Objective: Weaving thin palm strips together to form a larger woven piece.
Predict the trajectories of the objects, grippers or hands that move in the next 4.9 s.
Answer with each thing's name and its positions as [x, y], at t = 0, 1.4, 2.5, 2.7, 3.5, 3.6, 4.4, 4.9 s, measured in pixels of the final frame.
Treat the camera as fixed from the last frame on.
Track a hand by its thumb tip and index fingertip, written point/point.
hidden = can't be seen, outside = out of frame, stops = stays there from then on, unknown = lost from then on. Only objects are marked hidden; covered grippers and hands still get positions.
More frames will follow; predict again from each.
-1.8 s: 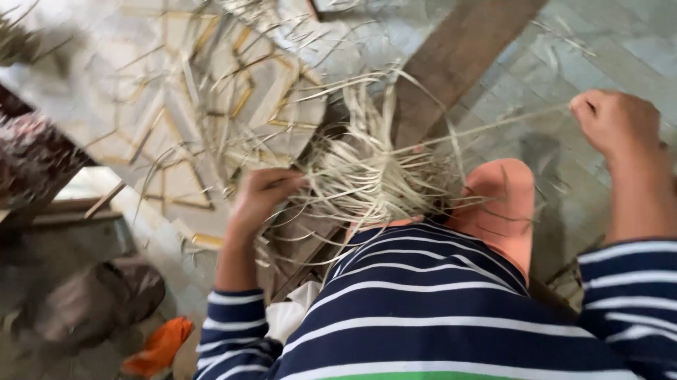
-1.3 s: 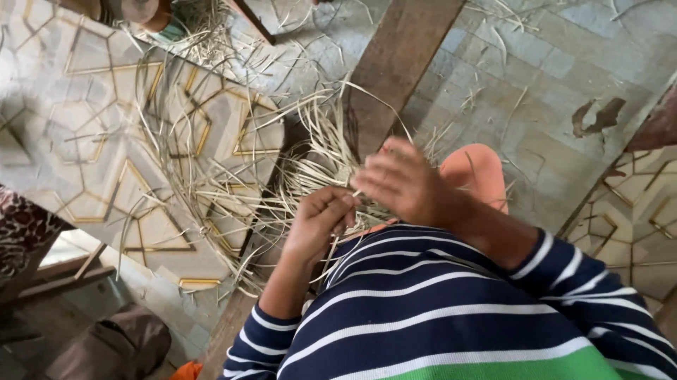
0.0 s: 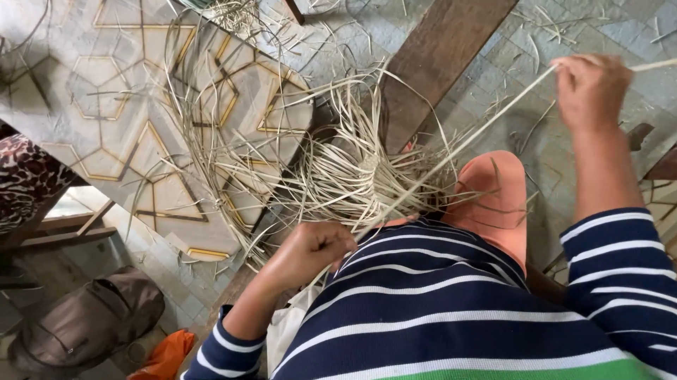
long thin palm strip: [455, 153] [407, 200] [371, 128] [349, 119] [419, 160] [415, 162] [324, 141] [395, 157]
left hand: [348, 243]/[354, 252] [386, 207]/[403, 206] [244, 125]/[250, 124] [181, 118]/[191, 112] [404, 164]/[408, 152] [403, 164]/[410, 159] [192, 107]/[169, 61] [391, 166]/[379, 169]
right hand: [563, 60]/[551, 61] [430, 212]/[414, 202] [494, 127]/[490, 132] [495, 128]/[497, 136] [432, 162]/[421, 162] [422, 166]/[418, 169] [435, 172]/[428, 166] [398, 156]/[398, 156]

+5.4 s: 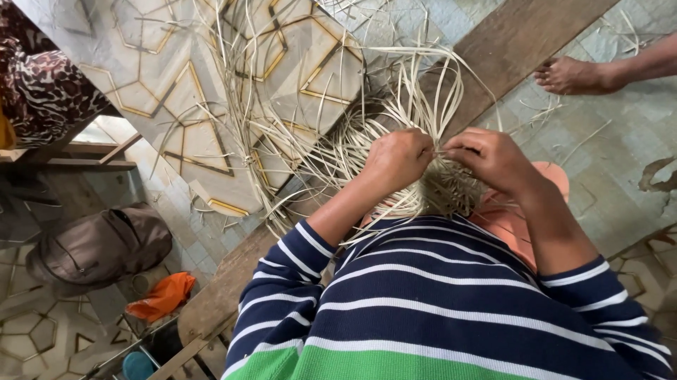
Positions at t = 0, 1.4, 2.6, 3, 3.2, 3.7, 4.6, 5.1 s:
partly woven palm piece with loose ends: [436, 177] [425, 186] [421, 175] [432, 184] [432, 184] [436, 188] [441, 191] [433, 191]
long thin palm strip: [439, 151] [426, 169] hidden hidden hidden hidden hidden hidden
left hand: [430, 158]/[424, 158] [420, 180]/[422, 178] [272, 117]/[290, 61] [421, 174]/[422, 173] [421, 174]/[424, 167] [428, 184]/[427, 175] stops
right hand: [443, 150]/[439, 149] [429, 171]/[427, 167] [440, 172]/[442, 170] [430, 167]/[434, 161] [432, 170]/[434, 164] [433, 170]/[437, 166] [433, 168]/[436, 164] [440, 208]/[434, 199]

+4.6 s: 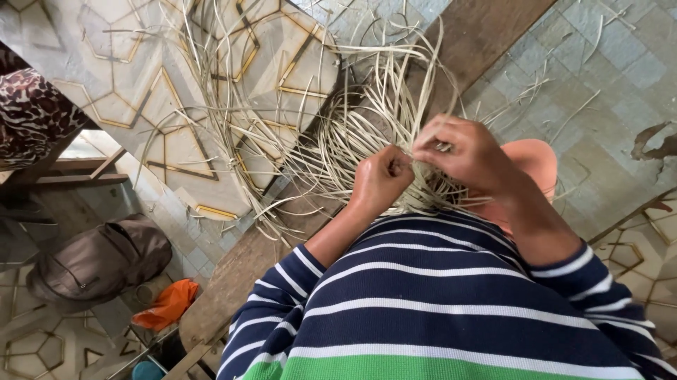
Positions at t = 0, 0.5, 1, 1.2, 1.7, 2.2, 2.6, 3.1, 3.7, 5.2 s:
partly woven palm piece with loose ends: [418, 179] [410, 180] [410, 177] [414, 180] [408, 174] [411, 178] [408, 175] [406, 170] [401, 172] [394, 175]
left hand: [407, 173]/[409, 166] [412, 172]/[409, 168] [403, 165]/[405, 159] [402, 169]/[399, 171] [390, 169]/[392, 175] [406, 167]/[400, 165] [403, 161]/[398, 168] [405, 169]/[394, 178] [401, 150]/[394, 157] [399, 181]/[383, 192]
right hand: [411, 156]/[414, 153] [423, 197]/[417, 188] [408, 176]/[414, 174] [413, 156]/[412, 162] [514, 68]/[545, 57] [412, 159]/[415, 159] [421, 200]/[428, 202] [395, 205]/[401, 206] [410, 162]/[417, 150] [396, 208]/[404, 210]

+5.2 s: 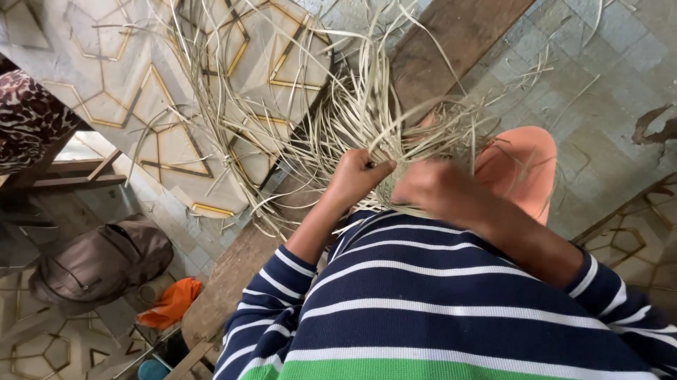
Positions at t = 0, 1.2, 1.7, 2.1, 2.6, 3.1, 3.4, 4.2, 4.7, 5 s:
left hand: [394, 173]/[378, 185] [400, 168]/[383, 176] [397, 171]/[393, 163] [331, 116]/[343, 134] [374, 176]/[363, 152] [375, 171]/[368, 146] [379, 173]/[368, 145] [385, 161]/[373, 140] [374, 162]/[362, 137] [374, 164]/[362, 139]
right hand: [392, 200]/[400, 202] [420, 162]/[417, 152] [405, 202]/[399, 198] [395, 206]/[404, 203] [394, 200]/[403, 201] [393, 203]/[403, 203] [393, 203]/[403, 203] [392, 211]/[409, 204] [388, 206]/[378, 171] [393, 212]/[383, 174]

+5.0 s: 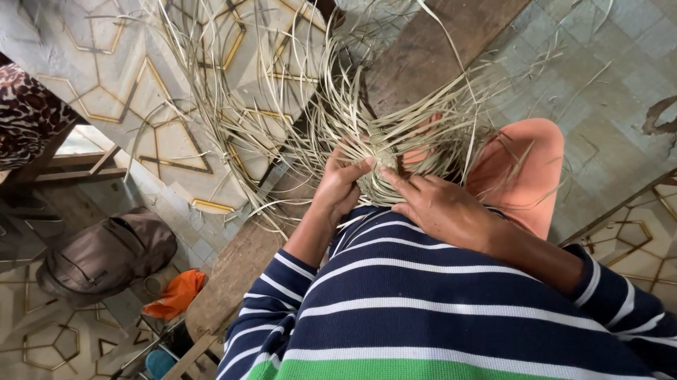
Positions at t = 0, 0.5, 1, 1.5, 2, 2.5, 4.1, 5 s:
partly woven palm piece with loose ends: [382, 160] [380, 159] [388, 160] [421, 139] [422, 126] [384, 123] [374, 129] [378, 129]
left hand: [374, 160]/[362, 134] [368, 160]/[361, 137] [384, 155]/[368, 133] [408, 115]/[389, 77] [369, 141]/[402, 141] outside outside [359, 103]/[357, 93]
right hand: [394, 209]/[384, 171] [392, 207]/[381, 165] [413, 162]/[410, 134] [418, 188]/[445, 168] [446, 187]/[451, 181] [432, 150]/[424, 151] [369, 113]/[375, 115] [387, 102]/[383, 93]

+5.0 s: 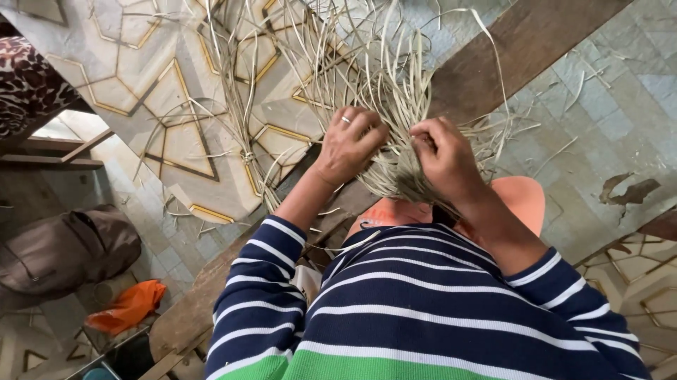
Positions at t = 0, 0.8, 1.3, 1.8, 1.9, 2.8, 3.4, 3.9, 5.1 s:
partly woven palm piece with loose ends: [402, 164] [400, 168] [397, 168] [398, 168] [398, 167] [405, 169] [412, 176] [402, 181] [408, 169]
left hand: [389, 138]/[387, 129] [285, 31]/[288, 29] [370, 120]/[386, 125] [389, 136]/[393, 135] [389, 134]/[395, 133] [327, 121]/[335, 122] [266, 69]/[275, 61] [378, 179]/[377, 177] [353, 220]/[371, 222]
right hand: [413, 141]/[412, 132] [406, 151]/[408, 155] [396, 164]/[400, 163] [403, 146]/[402, 137] [406, 143]/[404, 136] [405, 142]/[409, 136] [406, 153]/[410, 149] [400, 160]/[405, 157] [449, 160]/[460, 142]

